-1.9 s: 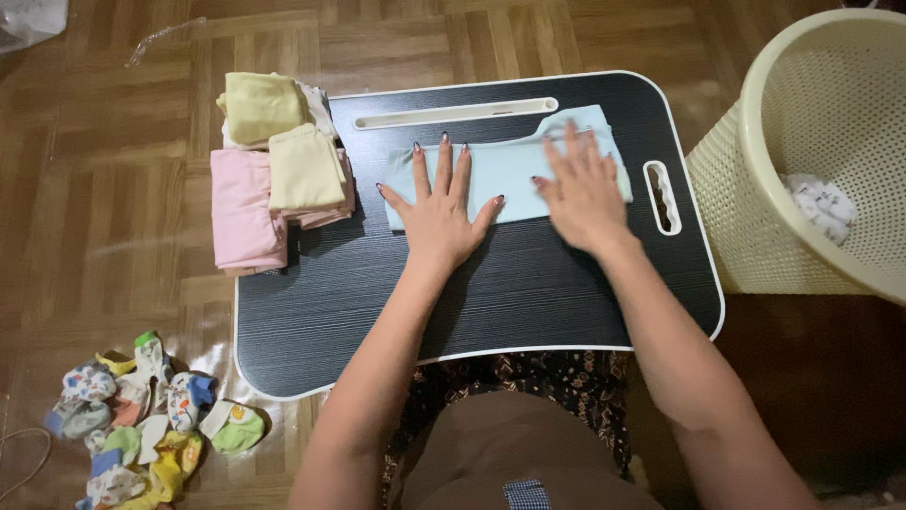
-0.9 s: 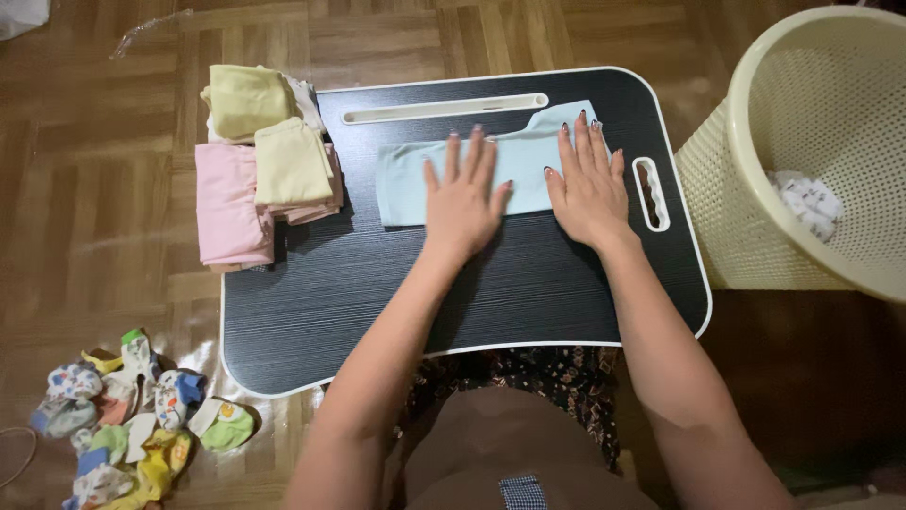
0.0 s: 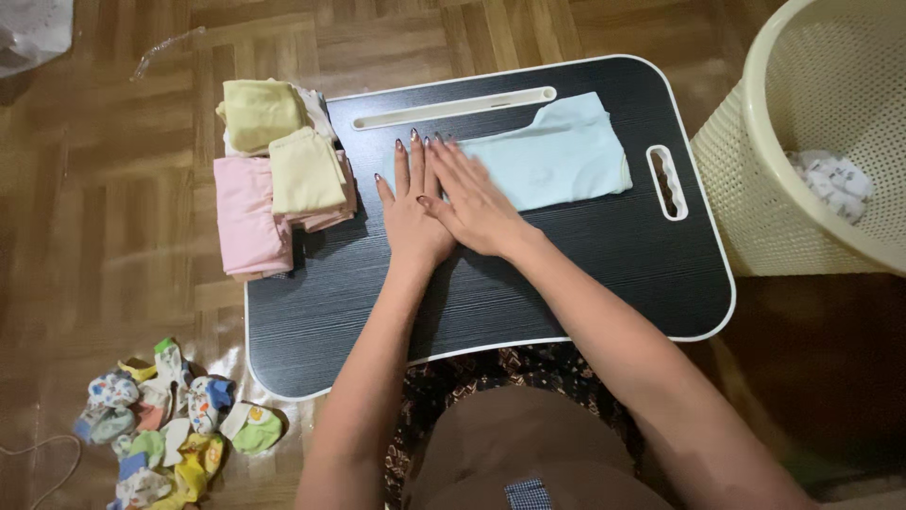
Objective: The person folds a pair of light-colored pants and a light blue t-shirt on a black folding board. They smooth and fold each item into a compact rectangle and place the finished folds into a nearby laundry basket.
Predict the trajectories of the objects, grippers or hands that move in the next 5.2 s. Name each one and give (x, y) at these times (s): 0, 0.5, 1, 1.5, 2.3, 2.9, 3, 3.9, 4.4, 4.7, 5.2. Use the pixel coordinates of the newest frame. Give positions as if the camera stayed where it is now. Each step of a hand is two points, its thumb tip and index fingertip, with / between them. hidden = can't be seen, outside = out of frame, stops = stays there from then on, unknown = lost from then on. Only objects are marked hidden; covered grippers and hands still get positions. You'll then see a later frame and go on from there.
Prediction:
left hand: (456, 188)/(429, 140) (467, 185)/(422, 140) (463, 189)/(426, 145) (415, 169)/(408, 148) (413, 227)/(419, 212) (483, 170)/(457, 124) (480, 187)/(459, 136) (474, 170)/(450, 128) (591, 165)/(575, 119) (538, 161)/(518, 122) (456, 172)/(426, 133)
right hand: (426, 202)/(434, 146) (522, 172)/(550, 119) (572, 153)/(601, 109) (599, 143)/(602, 109) (654, 165)/(628, 171) (433, 174)/(422, 143) (430, 173)/(431, 136) (550, 146)/(575, 106) (548, 175)/(572, 111) (550, 150)/(575, 107) (551, 150)/(578, 108)

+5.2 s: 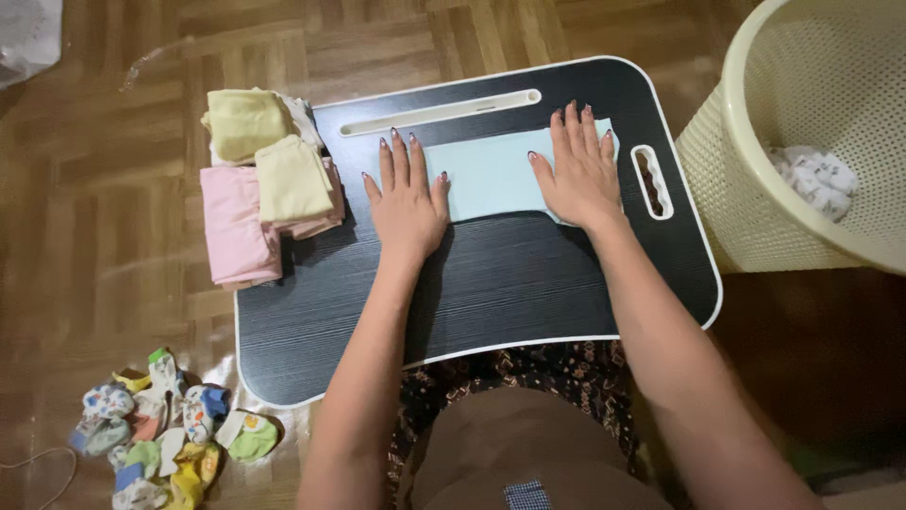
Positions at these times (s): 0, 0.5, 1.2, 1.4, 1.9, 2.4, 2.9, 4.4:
light blue baby t-shirt: (501, 174) (501, 174) (501, 174) (501, 174) (501, 174) (501, 174) (501, 174) (505, 239)
left hand: (441, 177)/(411, 139) (444, 177)/(416, 136) (442, 179)/(408, 143) (442, 180)/(406, 144) (471, 169)/(438, 127) (532, 174)/(513, 131) (432, 180)/(403, 142) (387, 200)/(392, 193)
right hand: (535, 154)/(562, 111) (423, 179)/(440, 125) (497, 172)/(520, 122) (532, 162)/(548, 119) (548, 157)/(566, 116) (553, 158)/(567, 116) (553, 157)/(568, 117) (618, 163)/(612, 162)

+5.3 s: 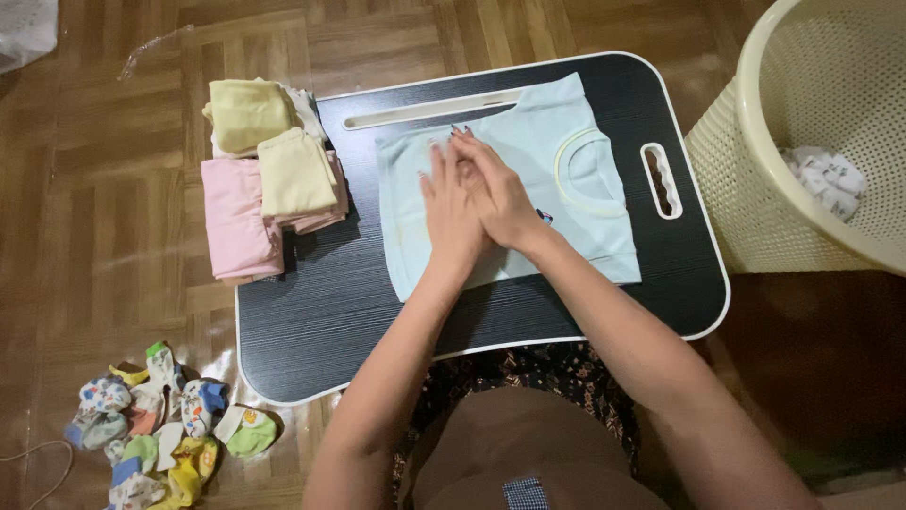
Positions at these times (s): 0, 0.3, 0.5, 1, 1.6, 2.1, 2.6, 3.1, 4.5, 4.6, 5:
light blue baby t-shirt: (507, 191) (507, 191) (507, 191) (507, 191) (507, 191) (507, 191) (513, 183) (541, 182) (613, 181) (615, 183) (617, 190)
left hand: (481, 180)/(466, 144) (481, 180)/(458, 138) (468, 178)/(430, 138) (452, 174)/(403, 141) (470, 174)/(438, 136) (449, 168)/(416, 130) (494, 171)/(472, 129) (525, 164)/(510, 119) (610, 154)/(618, 110) (613, 155)/(623, 112) (616, 162)/(630, 119)
right hand: (465, 169)/(458, 138) (463, 178)/(458, 137) (492, 169)/(502, 122) (533, 156)/(558, 110) (514, 162)/(522, 117) (552, 146)/(571, 108) (509, 171)/(516, 126) (571, 162)/(596, 121) (665, 193)/(708, 164) (667, 196)/(711, 169) (659, 206)/(711, 181)

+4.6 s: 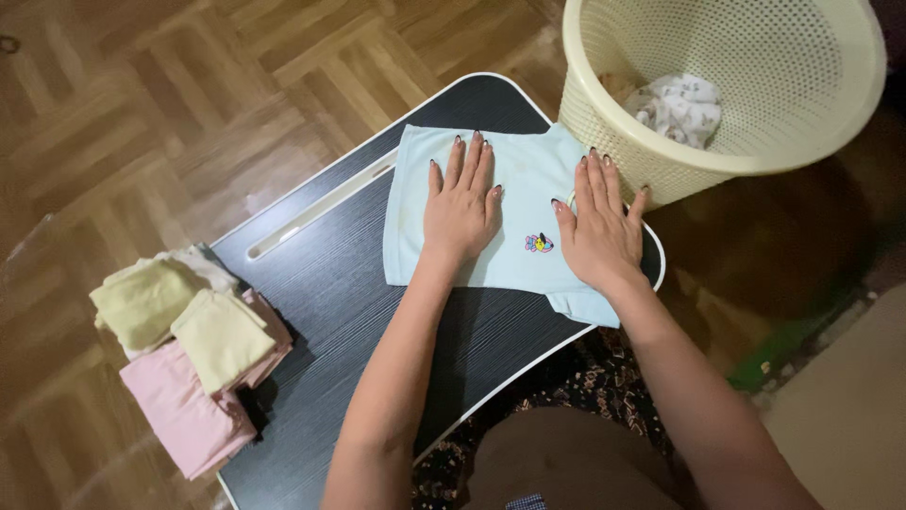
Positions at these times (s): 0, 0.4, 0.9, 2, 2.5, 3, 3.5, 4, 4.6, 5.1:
light blue baby t-shirt: (510, 213) (515, 218) (511, 224) (488, 220) (482, 217) stops
left hand: (496, 188)/(484, 145) (502, 192)/(494, 148) (508, 200)/(514, 156) (467, 174)/(479, 133) (487, 188)/(490, 146) (452, 156)/(446, 114) (486, 189)/(489, 144) (460, 160)/(455, 117) (479, 173)/(482, 129) (468, 162)/(463, 116)
right hand: (559, 205)/(585, 162) (557, 217)/(590, 173) (556, 241)/(616, 207) (485, 243)/(525, 199) (494, 226)/(515, 185) (521, 241)/(576, 206) (486, 215)/(512, 173) (520, 235)/(578, 204) (496, 218)/(531, 176) (524, 219)/(579, 183)

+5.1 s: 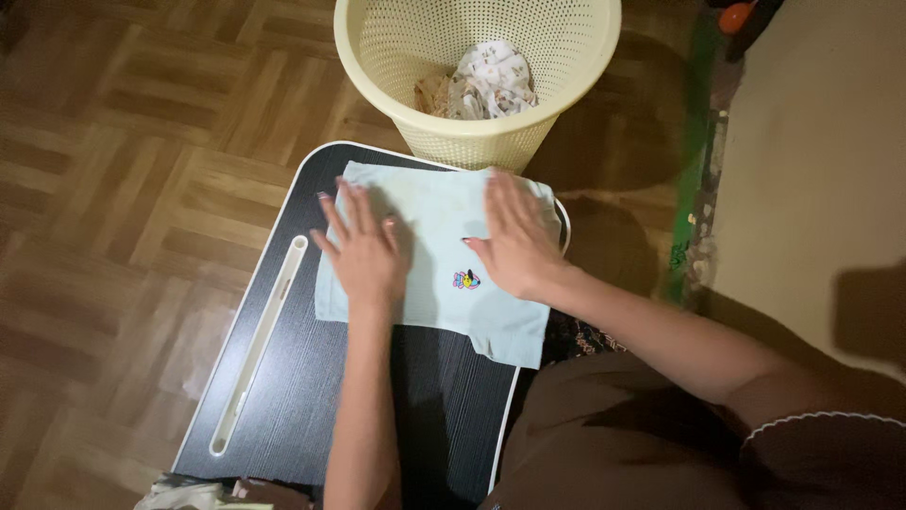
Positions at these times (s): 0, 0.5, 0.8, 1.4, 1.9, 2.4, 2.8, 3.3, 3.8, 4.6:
left hand: (390, 219)/(359, 184) (411, 221)/(391, 184) (373, 215)/(349, 182) (415, 246)/(386, 208) (368, 260)/(327, 233) (383, 276)/(337, 251) (382, 267)/(330, 249) (387, 272)/(338, 254) (386, 270)/(334, 248) (391, 265)/(338, 244)
right hand: (470, 236)/(493, 178) (445, 246)/(449, 193) (471, 247)/(486, 187) (422, 251)/(403, 209) (423, 246)/(420, 195) (370, 287)/(344, 248) (385, 218)/(379, 167) (350, 269)/(322, 234) (354, 243)/(335, 197) (431, 240)/(428, 186)

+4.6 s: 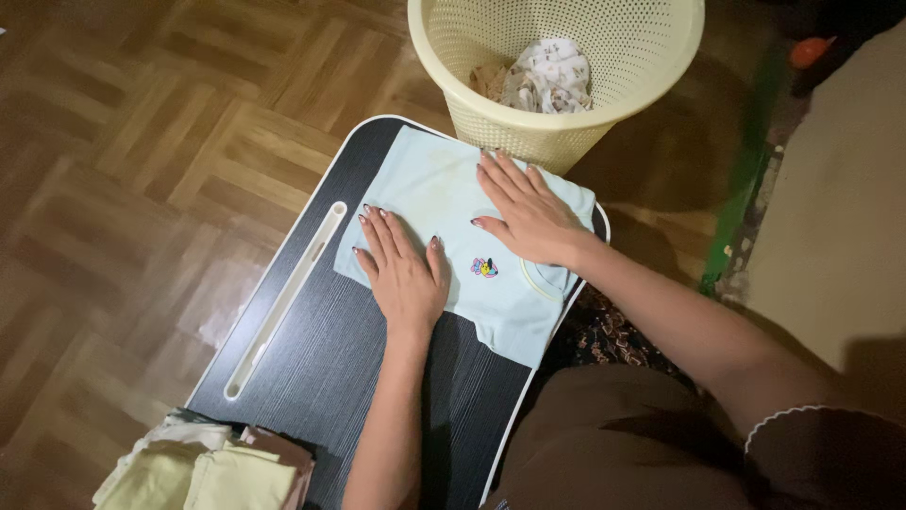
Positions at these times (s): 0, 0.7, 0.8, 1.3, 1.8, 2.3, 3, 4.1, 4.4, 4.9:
light blue baby t-shirt: (466, 232) (466, 232) (464, 219) (471, 204) (476, 207) (482, 213) (459, 221) (424, 302) (402, 318) (395, 331)
left hand: (434, 241)/(385, 212) (437, 244)/(429, 210) (447, 247)/(436, 214) (445, 268)/(457, 245) (383, 221)/(377, 214) (390, 208)/(377, 213) (367, 261)/(354, 255) (386, 417)/(372, 420) (378, 448)/(358, 454) (388, 437)/(361, 444)
right hand: (477, 222)/(483, 167) (496, 343)/(466, 297) (505, 319)/(476, 290) (535, 267)/(516, 248) (542, 268)/(533, 234) (566, 243)/(568, 219) (541, 222)/(538, 200) (490, 256)/(475, 244) (464, 264)/(448, 253) (461, 287)/(440, 275)

